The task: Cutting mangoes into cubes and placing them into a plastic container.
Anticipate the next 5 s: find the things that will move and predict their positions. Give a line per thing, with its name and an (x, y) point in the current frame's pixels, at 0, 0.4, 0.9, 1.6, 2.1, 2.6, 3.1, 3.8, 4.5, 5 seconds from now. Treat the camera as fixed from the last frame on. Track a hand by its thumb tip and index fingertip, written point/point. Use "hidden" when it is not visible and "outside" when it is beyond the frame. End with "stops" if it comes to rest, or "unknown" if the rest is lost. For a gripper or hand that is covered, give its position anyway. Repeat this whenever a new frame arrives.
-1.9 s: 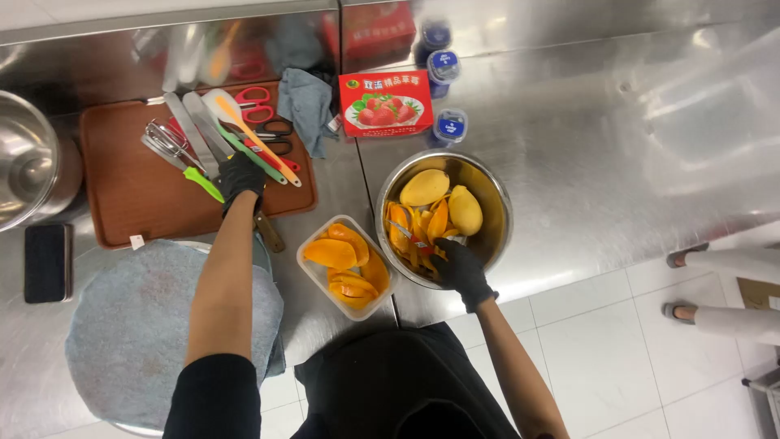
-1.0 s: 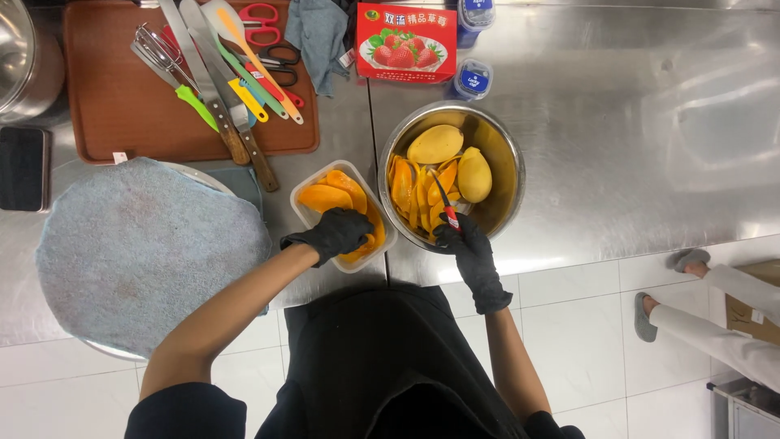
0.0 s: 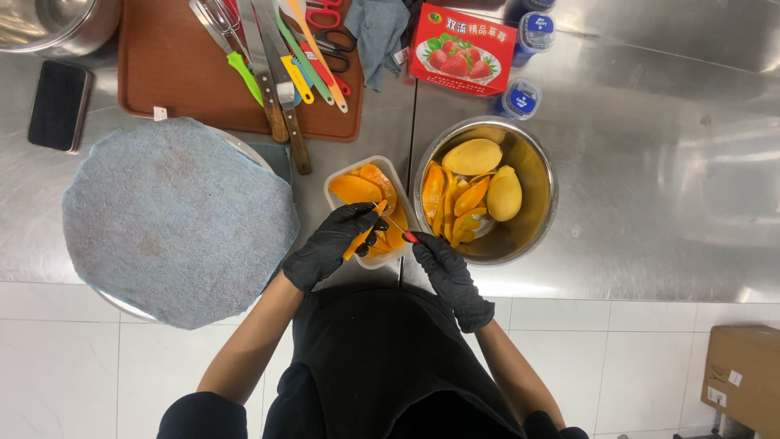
small red-handled knife: (401, 230) (394, 237) (391, 232) (391, 237) (393, 234) (387, 246) (388, 241) (387, 248) (392, 243) (386, 241)
peeled mango slice: (363, 234) (363, 241) (355, 253) (367, 241) (355, 240) (352, 237) (353, 238) (354, 233) stops
left hand: (373, 213)/(384, 214) (371, 223)/(383, 225) (361, 234)/(369, 225) (368, 230)/(378, 220) (353, 229)/(367, 216) (355, 229)/(367, 211) (359, 233)/(370, 213) (351, 233)/(365, 211) (363, 231)/(374, 216) (351, 234)/(362, 215)
right hand: (418, 252)/(413, 237) (409, 256)/(404, 241) (404, 248)/(400, 236) (405, 254)/(400, 240) (401, 250)/(399, 233) (403, 262)/(396, 249) (401, 255)/(396, 240) (403, 265)/(397, 252) (403, 257)/(398, 241) (405, 262)/(398, 248)

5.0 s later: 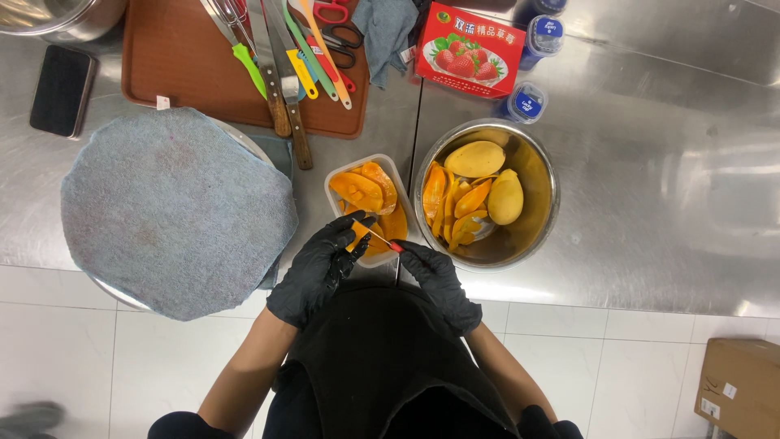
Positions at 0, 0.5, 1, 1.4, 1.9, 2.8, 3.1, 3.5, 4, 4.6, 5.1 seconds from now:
small red-handled knife: (385, 240) (391, 244) (389, 236) (392, 249) (393, 248) (388, 237) (403, 229) (412, 235) (420, 233) (405, 238) (403, 239)
peeled mango slice: (360, 234) (372, 231) (370, 237) (368, 231) (372, 233) (380, 226) hidden hidden hidden hidden hidden
peeled mango slice: hidden hidden hidden hidden hidden hidden (373, 240) (378, 235) (387, 222) (371, 256) (357, 251)
left hand: (351, 233)/(363, 214) (366, 235)/(378, 217) (358, 243)/(366, 220) (356, 237)/(370, 214) (355, 236)/(370, 219) (366, 239)/(372, 219) (365, 222)/(369, 205) (374, 236)/(375, 233) (390, 231)/(396, 210) (381, 246)/(389, 230) (369, 240)/(376, 220)
right hand: (404, 262)/(397, 247) (407, 260)/(400, 245) (405, 254)/(400, 236) (408, 265)/(403, 250) (410, 266)/(406, 248) (403, 254)/(401, 236) (425, 254)/(418, 245) (431, 258)/(425, 251) (437, 256)/(431, 247) (420, 256)/(414, 239) (419, 257)/(413, 240)

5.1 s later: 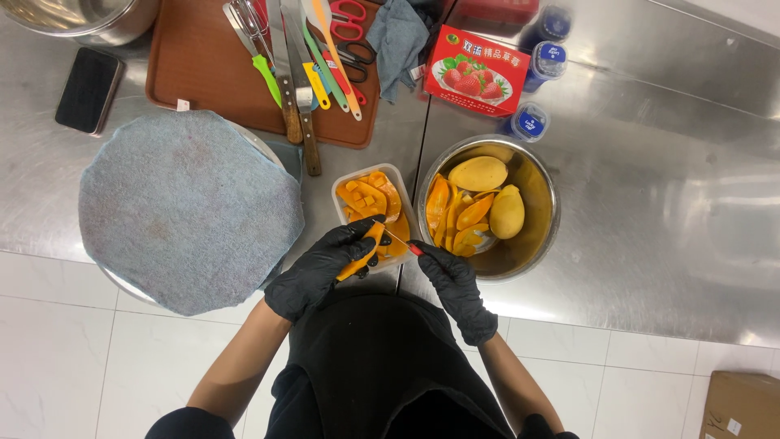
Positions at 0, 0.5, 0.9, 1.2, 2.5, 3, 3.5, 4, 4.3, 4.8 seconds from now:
left hand: (375, 242)/(382, 225) (375, 246)/(385, 238) (358, 239)/(366, 224) (360, 233)/(371, 218) (367, 236)/(377, 218) (370, 252)/(382, 228) (355, 239)/(374, 226) (356, 228)/(369, 225) (357, 227)/(371, 227) (353, 233)/(368, 229)

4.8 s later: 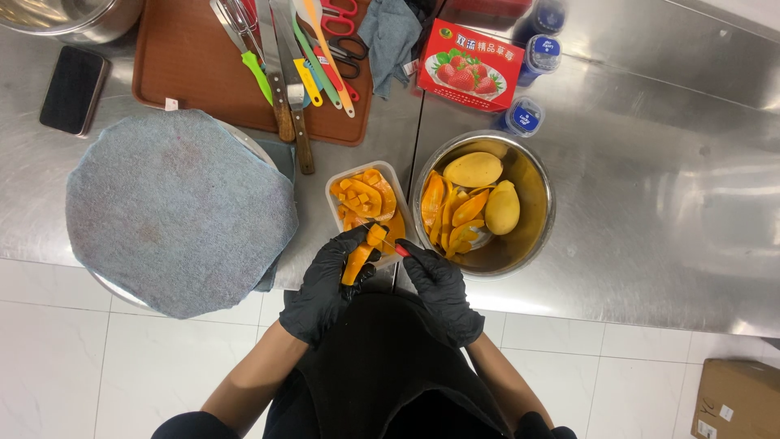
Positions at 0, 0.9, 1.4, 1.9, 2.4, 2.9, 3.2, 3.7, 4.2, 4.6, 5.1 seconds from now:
peeled mango slice: (360, 259) (364, 238) (378, 249) (371, 253) (380, 257) (366, 253) (365, 254) (364, 254) (361, 248) (368, 234) (374, 236)
left hand: (352, 237)/(366, 232) (356, 231)/(368, 218) (373, 250)/(387, 228) (361, 247)/(379, 234) (372, 253)/(385, 235) (362, 233)/(374, 223) (358, 231)/(373, 229) (356, 240)/(371, 232) (355, 239)/(364, 226) (356, 239)/(364, 219) (358, 237)/(368, 230)
right hand: (406, 264)/(402, 244) (415, 274)/(408, 257) (412, 271)/(408, 249) (412, 271)/(409, 246) (411, 261)/(409, 239) (426, 268)/(419, 251) (417, 272)/(412, 248) (410, 269)/(404, 245) (410, 258)/(405, 237) (410, 272)/(403, 255) (406, 267)/(402, 243)

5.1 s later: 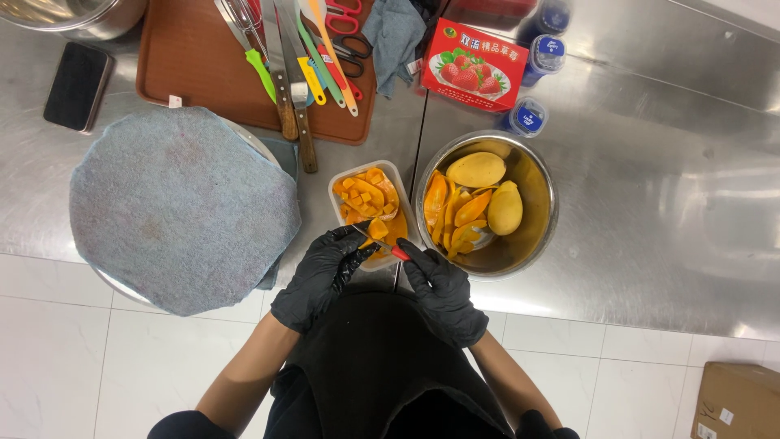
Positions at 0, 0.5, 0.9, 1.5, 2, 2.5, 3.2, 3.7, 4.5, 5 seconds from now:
small red-handled knife: (388, 246) (393, 249) (384, 245) (385, 243) (391, 245) (391, 245) (388, 230) (411, 233) (422, 234) (424, 235)
peeled mango slice: (374, 234) (371, 242) (372, 249) (380, 237) (363, 229) (379, 229) (375, 215) hidden hidden hidden
left hand: (359, 235)/(369, 228) (355, 241)/(366, 237) (366, 246)/(374, 246) (373, 247)/(375, 242) (369, 239)/(376, 226) (362, 229)/(378, 220) (363, 227)/(370, 217) (371, 248)/(375, 242) (369, 232)/(372, 226) (359, 227)/(360, 222)
right hand: (407, 266)/(403, 241) (409, 266)/(403, 241) (400, 262)/(392, 239) (400, 261)/(395, 239) (406, 265)/(398, 248) (408, 265)/(405, 241) (402, 249)/(399, 232) (431, 259)/(421, 251) (442, 257)/(432, 262) (443, 259)/(433, 259)

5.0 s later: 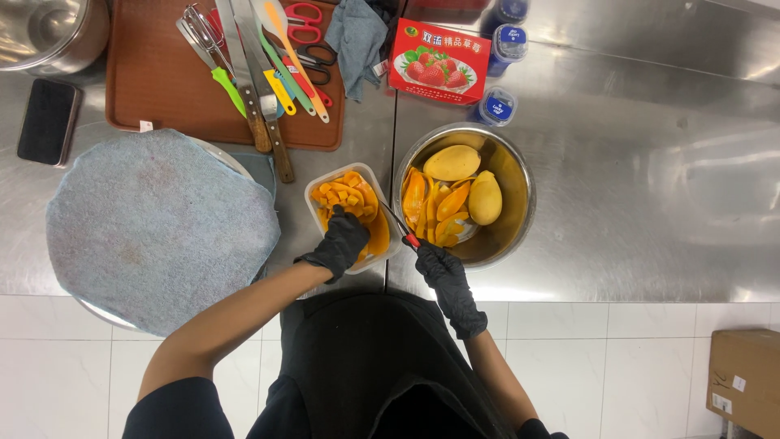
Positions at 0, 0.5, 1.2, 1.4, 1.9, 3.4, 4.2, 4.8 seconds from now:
small red-handled knife: (405, 232) (408, 231) (403, 231) (404, 232) (403, 230) (387, 238) (374, 240) (370, 239)
broad peeled mango slice: (342, 199) (343, 200) (343, 201) (343, 200) (359, 200) (356, 237) (333, 241) (333, 245)
left hand: (346, 231)/(347, 226) (360, 223)/(364, 211) (353, 216)/(359, 209) (351, 216)/(359, 209) (365, 207)/(368, 197) (356, 231)/(368, 225) (334, 228)/(346, 218) (332, 233)/(347, 224)
right hand: (425, 253)/(416, 255) (429, 251)/(423, 263) (424, 253)/(415, 251) (423, 252)/(414, 256) (422, 251)/(414, 257) (403, 255)/(397, 238) (392, 256)/(385, 240) (385, 254)/(378, 238)

